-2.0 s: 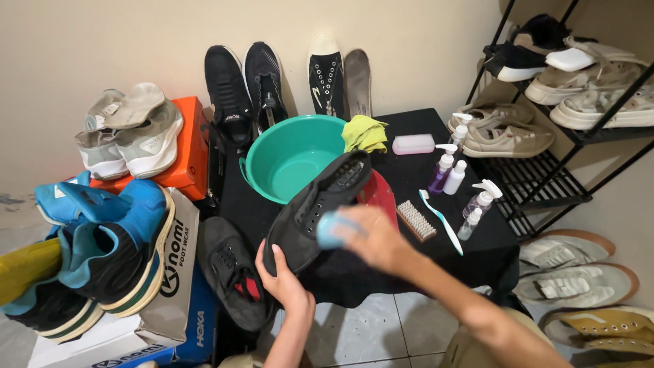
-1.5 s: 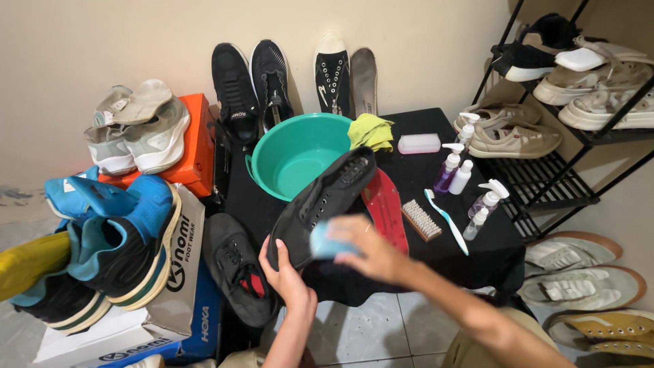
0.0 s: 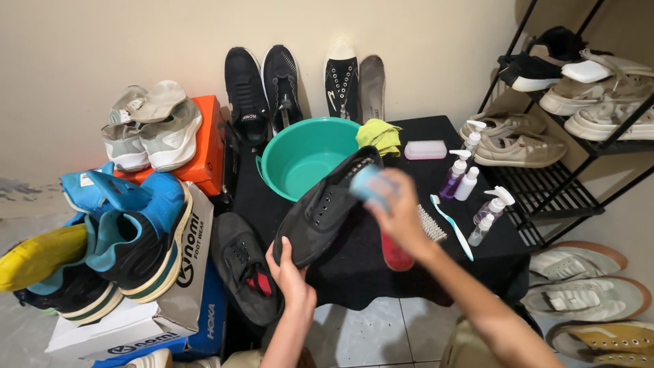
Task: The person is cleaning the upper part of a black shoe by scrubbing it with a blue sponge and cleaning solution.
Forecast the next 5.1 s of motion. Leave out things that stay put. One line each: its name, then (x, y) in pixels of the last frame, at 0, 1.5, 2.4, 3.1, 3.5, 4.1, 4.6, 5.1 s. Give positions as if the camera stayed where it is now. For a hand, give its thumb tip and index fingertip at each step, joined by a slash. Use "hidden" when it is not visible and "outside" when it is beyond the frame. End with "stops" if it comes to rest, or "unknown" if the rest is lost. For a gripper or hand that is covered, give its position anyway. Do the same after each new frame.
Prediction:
blue sponge brush: (372, 186) (365, 206) (347, 234) (367, 191) (348, 227) (387, 182) (382, 186) (369, 203)
left hand: (283, 239)/(279, 238) (285, 236)/(279, 236) (286, 236)/(279, 233) (287, 237)/(279, 233) (287, 235)/(280, 231) (287, 233)/(279, 230) (278, 225)/(276, 218) (284, 232)/(286, 229)
right hand: (368, 202)/(376, 179) (368, 221)/(364, 203) (350, 244)/(341, 238) (368, 210)/(371, 186) (352, 243)/(343, 226) (388, 197)/(389, 178) (378, 199)/(387, 181) (371, 213)/(373, 204)

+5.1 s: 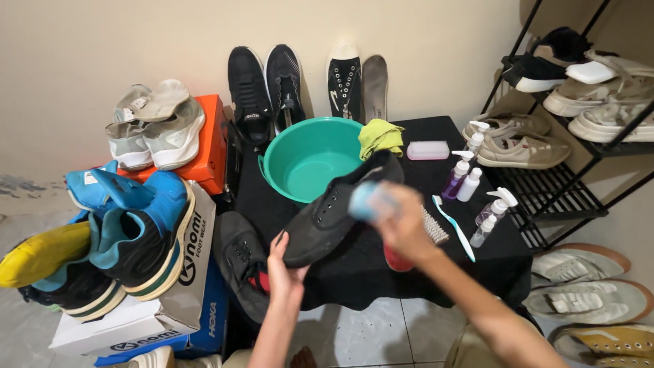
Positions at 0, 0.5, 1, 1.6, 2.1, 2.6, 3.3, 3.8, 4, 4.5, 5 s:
blue sponge brush: (371, 202) (371, 200) (396, 183) (430, 178) (406, 188) (403, 193) (349, 251) (345, 254) (374, 199) (380, 186) (362, 209)
left hand: (286, 231)/(288, 228) (288, 235)/(290, 231) (294, 242)/(290, 235) (294, 243)/(291, 235) (295, 243)/(292, 236) stops
right hand: (373, 212)/(375, 204) (367, 217)/(369, 200) (395, 201)/(417, 174) (419, 186)/(426, 169) (398, 200)/(399, 182) (395, 204)/(396, 187) (345, 266)/(341, 250) (340, 264)/(335, 261) (372, 218)/(374, 199) (378, 204)/(381, 183) (359, 218)/(350, 208)

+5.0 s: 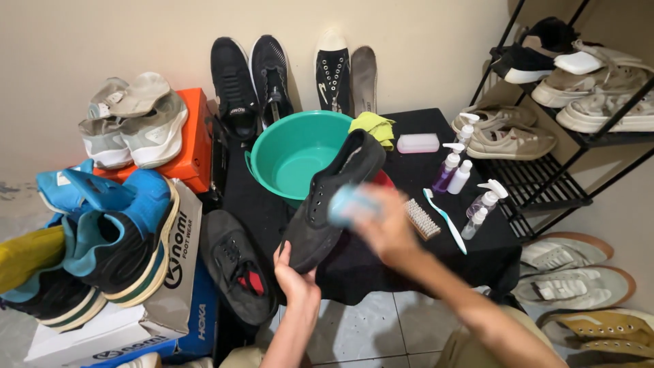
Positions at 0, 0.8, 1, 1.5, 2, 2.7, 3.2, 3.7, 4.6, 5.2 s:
black canvas shoe without laces: (329, 202) (330, 201) (328, 202) (328, 201) (330, 204) (358, 208) (358, 213) (360, 205) (357, 215) (355, 219)
blue sponge brush: (353, 206) (351, 225) (352, 217) (352, 214) (374, 196) (438, 171) (430, 180) (433, 181) (415, 195) (389, 215)
left hand: (289, 244)/(284, 239) (286, 240)/(284, 237) (288, 244)/(283, 239) (289, 246)/(285, 239) (288, 244)/(281, 237) (306, 237)/(306, 232) (307, 233)/(306, 230) (339, 217)/(332, 199) (360, 202)/(366, 200) (363, 206)/(367, 209)
right hand: (350, 217)/(340, 206) (346, 238)/(361, 211) (343, 223)/(348, 229) (339, 224)/(352, 229) (373, 208)/(383, 184) (454, 162)/(429, 155) (447, 168)/(413, 157) (448, 175)/(431, 159) (409, 208)/(422, 168) (388, 227)/(384, 210)

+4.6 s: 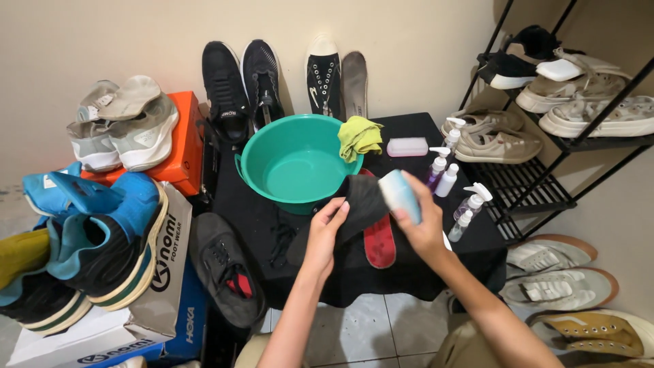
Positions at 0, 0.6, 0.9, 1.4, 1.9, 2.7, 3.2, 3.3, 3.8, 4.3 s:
blue sponge brush: (401, 197) (375, 217) (416, 179) (387, 200) (367, 233) (390, 216) (377, 227) (405, 190) (423, 182) (422, 188)
right hand: (395, 210)/(408, 171) (374, 229)/(370, 212) (408, 191)/(412, 174) (384, 216)/(385, 203) (372, 239)/(362, 240) (389, 226)/(384, 218) (378, 236)/(371, 230) (403, 205)/(403, 193) (414, 196)/(416, 182) (414, 205)/(420, 187)

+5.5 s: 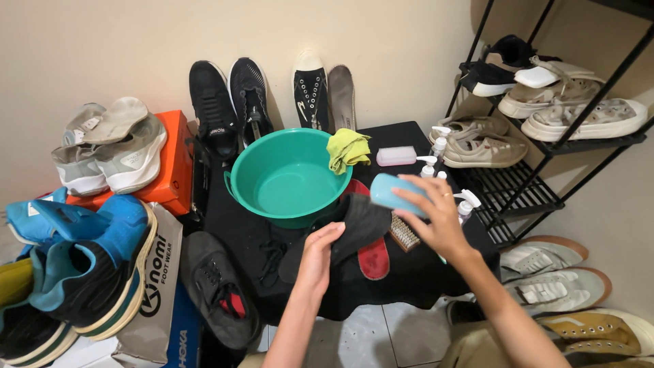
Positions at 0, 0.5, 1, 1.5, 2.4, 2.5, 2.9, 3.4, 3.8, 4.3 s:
black canvas shoe without laces: (345, 233) (345, 232) (346, 232) (346, 232) (348, 238) (350, 239) (352, 243) (352, 244) (350, 248) (347, 259)
blue sponge brush: (400, 195) (404, 193) (404, 193) (405, 193) (404, 192) (392, 206) (398, 198) (395, 200) (392, 205) (389, 209)
left hand: (348, 226)/(350, 221) (345, 227)/(347, 222) (345, 226)/(348, 222) (342, 227)/(346, 222) (348, 230)/(350, 225) (347, 232)/(351, 227) (350, 238)/(354, 234) (350, 238)/(355, 234) (343, 241)/(342, 250) (339, 247)/(331, 260)
right hand: (394, 212)/(392, 190) (398, 209)/(399, 186) (399, 208)/(399, 185) (399, 208)/(400, 185) (401, 207)/(398, 184) (392, 224)/(387, 201) (393, 213)/(391, 190) (391, 214)/(392, 186) (389, 219)/(385, 197) (390, 230)/(399, 193)

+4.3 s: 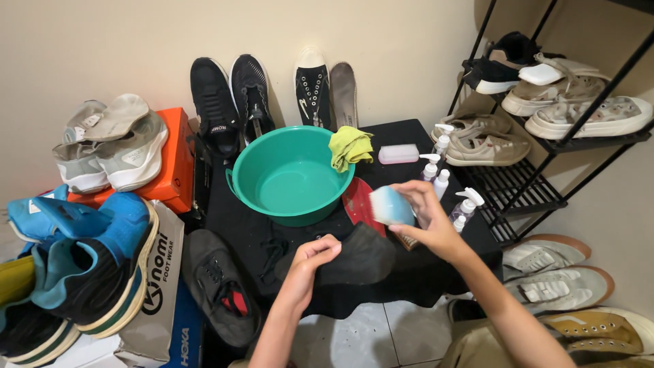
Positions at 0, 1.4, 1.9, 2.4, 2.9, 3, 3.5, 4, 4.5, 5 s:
black canvas shoe without laces: (349, 258) (341, 260) (340, 276) (325, 266) (317, 260) (312, 248) (303, 261) (312, 260) (318, 259) (311, 261)
blue sponge brush: (391, 208) (385, 229) (391, 207) (381, 248) (361, 245) (356, 236) (333, 253) (344, 227) (354, 219) (340, 258)
left hand: (341, 246)/(333, 259) (329, 246)/(328, 257) (304, 255)/(318, 268) (290, 238)/(302, 259) (276, 235)/(300, 243) (277, 248)/(294, 215) (322, 285)/(287, 223) (331, 285)/(293, 227) (334, 287)/(294, 228) (337, 288)/(300, 228)
right hand: (392, 229)/(402, 191) (396, 240)/(378, 217) (392, 225)/(384, 188) (382, 261)/(362, 215) (374, 252)/(351, 225) (367, 244)/(345, 215) (336, 265)/(318, 237) (341, 245)/(341, 216) (348, 237)/(352, 205) (341, 279)/(337, 245)

